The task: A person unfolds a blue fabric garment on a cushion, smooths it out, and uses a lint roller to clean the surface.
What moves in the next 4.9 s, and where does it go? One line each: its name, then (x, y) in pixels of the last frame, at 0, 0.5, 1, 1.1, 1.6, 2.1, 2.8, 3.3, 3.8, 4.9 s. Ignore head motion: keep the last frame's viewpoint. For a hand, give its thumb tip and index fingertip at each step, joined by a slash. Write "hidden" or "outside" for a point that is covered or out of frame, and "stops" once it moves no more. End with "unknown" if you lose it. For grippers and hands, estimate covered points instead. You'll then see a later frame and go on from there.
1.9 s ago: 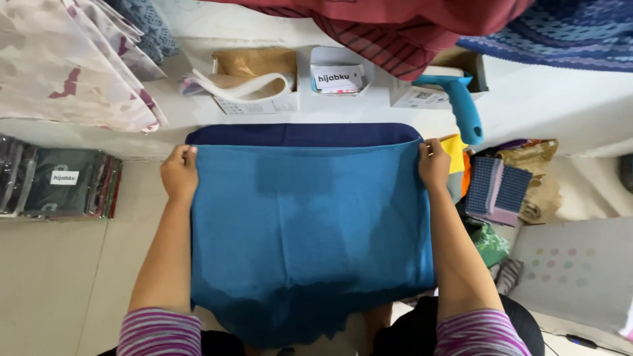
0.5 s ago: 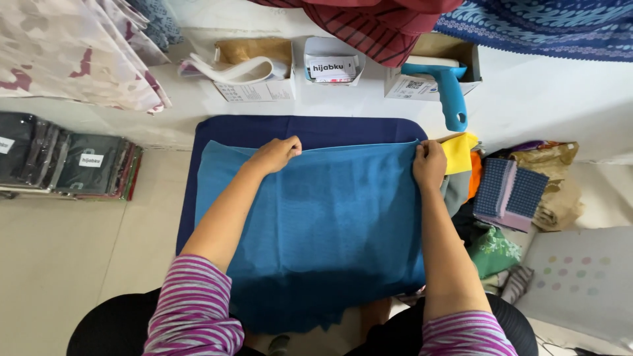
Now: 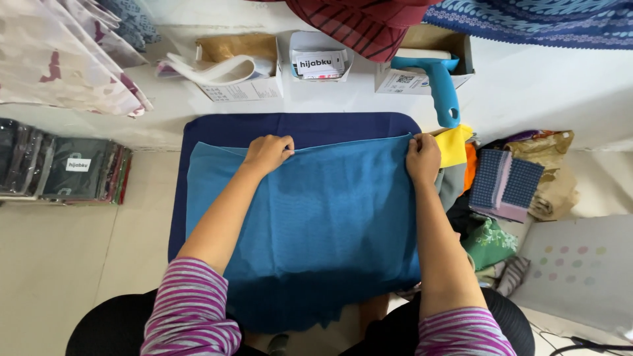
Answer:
blue sheer fabric: (305, 225) (311, 222) (314, 228) (316, 230) (303, 270) (300, 291) (291, 254) (287, 248) (291, 254) (285, 247)
left hand: (291, 153)/(290, 152) (289, 138)/(285, 137) (230, 172)/(234, 168) (201, 176)/(209, 170) (100, 253)/(122, 250) (55, 252)/(71, 262) (137, 208)/(134, 221) (146, 204)/(150, 206) (150, 211)/(151, 215) (118, 187)/(110, 206)
right hand: (412, 139)/(414, 139) (439, 128)/(436, 130) (473, 131)/(470, 131) (478, 132)/(475, 132) (520, 143)/(519, 143) (520, 174)/(521, 168) (410, 171)/(405, 170) (391, 175)/(388, 173) (403, 182)/(402, 183) (457, 167)/(455, 166)

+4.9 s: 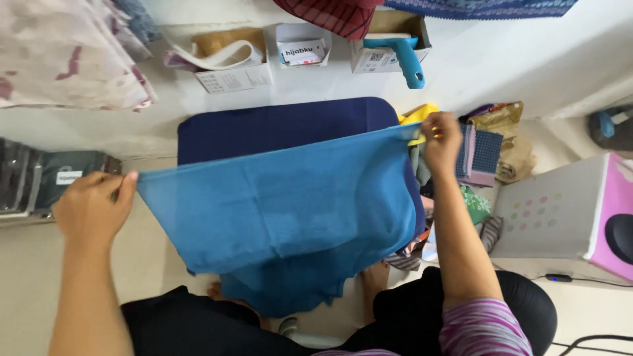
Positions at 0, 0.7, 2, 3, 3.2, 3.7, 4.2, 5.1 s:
blue sheer fabric: (289, 213) (323, 297) (337, 327) (297, 201) (298, 192) (302, 191) (304, 201) (304, 201)
left hand: (128, 175)/(121, 194) (53, 252)/(27, 270) outside (146, 129)/(141, 125) (171, 128)/(168, 124) (192, 125)/(179, 123) (244, 155)/(236, 139) (153, 199)/(122, 190)
right hand: (426, 127)/(424, 126) (598, 139)/(597, 140) outside (428, 106)/(427, 104) (415, 96)/(414, 98) (395, 103)/(395, 104) (350, 141)/(350, 120) (447, 125)/(457, 110)

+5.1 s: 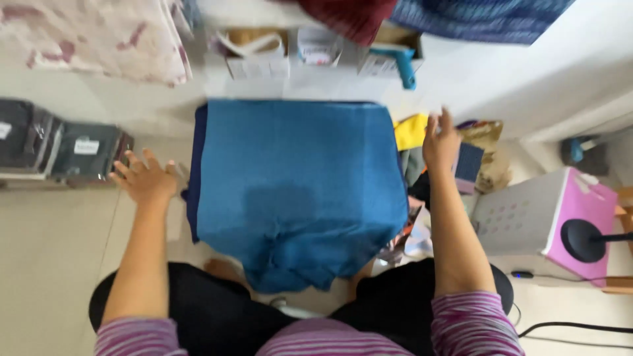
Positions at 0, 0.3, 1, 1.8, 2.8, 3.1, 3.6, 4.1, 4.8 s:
blue-handled lint roller: (401, 59) (397, 54) (283, 178) (328, 203) (328, 196) (320, 181) (286, 120) (343, 197) (335, 160)
left hand: (170, 161)/(142, 151) (159, 142)/(135, 136) (123, 155)/(95, 148) (208, 164)/(193, 146) (237, 182)/(223, 166) (233, 182)/(219, 169) (230, 179)/(217, 168) stops
right hand: (433, 117)/(442, 106) (398, 70)/(412, 52) (304, 191)/(296, 179) (348, 222)/(341, 207) (343, 220)/(341, 199) (331, 200)/(328, 185) (293, 134)/(293, 120) (355, 216)/(354, 200) (345, 178)/(344, 163)

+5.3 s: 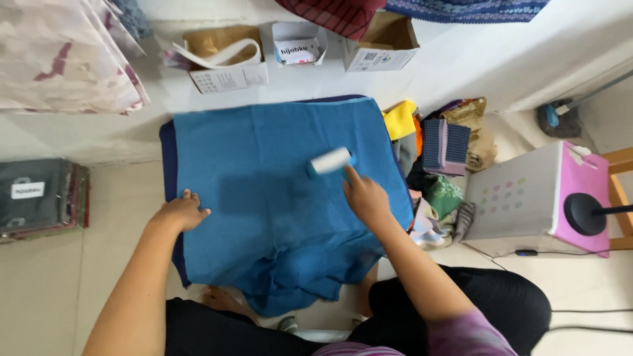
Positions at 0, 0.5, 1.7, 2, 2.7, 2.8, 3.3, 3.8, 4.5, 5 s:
blue-handled lint roller: (336, 167) (336, 159) (393, 221) (379, 174) (378, 109) (402, 62) (398, 55) (403, 61) stops
left hand: (204, 211)/(192, 198) (204, 212)/(192, 197) (203, 212)/(189, 198) (204, 211)/(188, 198) (199, 212)/(188, 196) (200, 211)/(189, 196) (196, 216)/(189, 206) (193, 289)/(182, 273) (202, 289)/(193, 286) (187, 298)/(183, 302)
right hand: (345, 184)/(344, 167) (348, 175)/(346, 160) (403, 240)/(405, 218) (390, 190)/(390, 176) (425, 125)/(412, 107) (447, 93)/(437, 74) (406, 52)/(403, 41) (419, 219)/(418, 223) (402, 234)/(405, 239) (409, 241)/(400, 237)

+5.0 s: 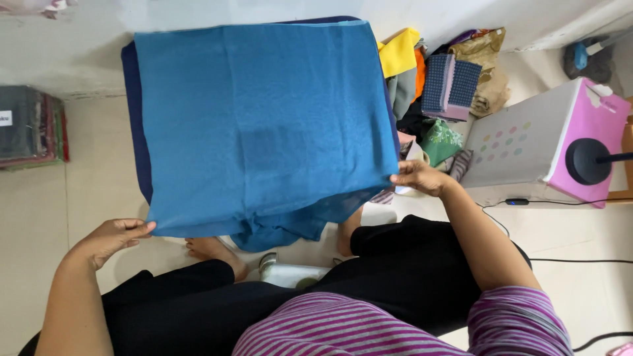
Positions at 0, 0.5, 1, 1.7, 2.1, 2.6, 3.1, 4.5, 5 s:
blue sheer fabric: (267, 131) (268, 131) (268, 126) (270, 114) (274, 114) (270, 118) (270, 118) (281, 112) (281, 112)
left hand: (156, 225)/(156, 229) (152, 223)/(146, 234) (56, 112)/(56, 113) (121, 47)/(125, 54) (142, 59)/(140, 66) (140, 87)/(131, 86) (193, 165)/(189, 173) (168, 170)/(175, 160) (193, 179)/(191, 182)
right hand: (391, 181)/(383, 176) (397, 185)/(387, 182) (460, 43)/(464, 50) (381, 23)/(384, 21) (373, 32)/(376, 32) (389, 61)/(396, 60) (372, 151)/(375, 152) (396, 143)/(398, 142) (395, 141)/(396, 139)

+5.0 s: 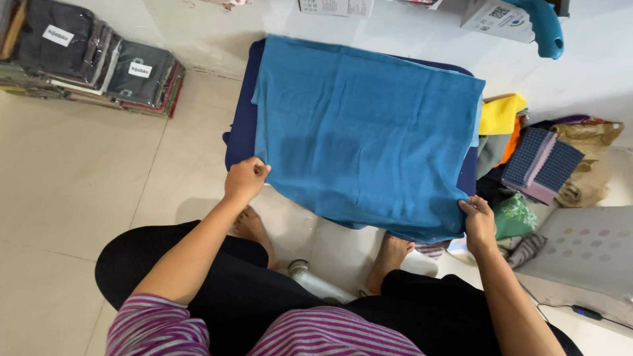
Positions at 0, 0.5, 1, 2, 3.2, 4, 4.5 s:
left hand: (269, 169)/(266, 171) (227, 136)/(236, 146) (249, 164)/(257, 170) (229, 158)/(234, 161) (290, 136)/(285, 124) (314, 113)/(314, 92) (334, 100)/(333, 78)
right hand: (464, 200)/(466, 199) (479, 194)/(481, 193) (459, 202)/(459, 202) (468, 219)/(469, 208) (414, 177)/(419, 167) (398, 135)/(402, 114) (384, 117)/(386, 95)

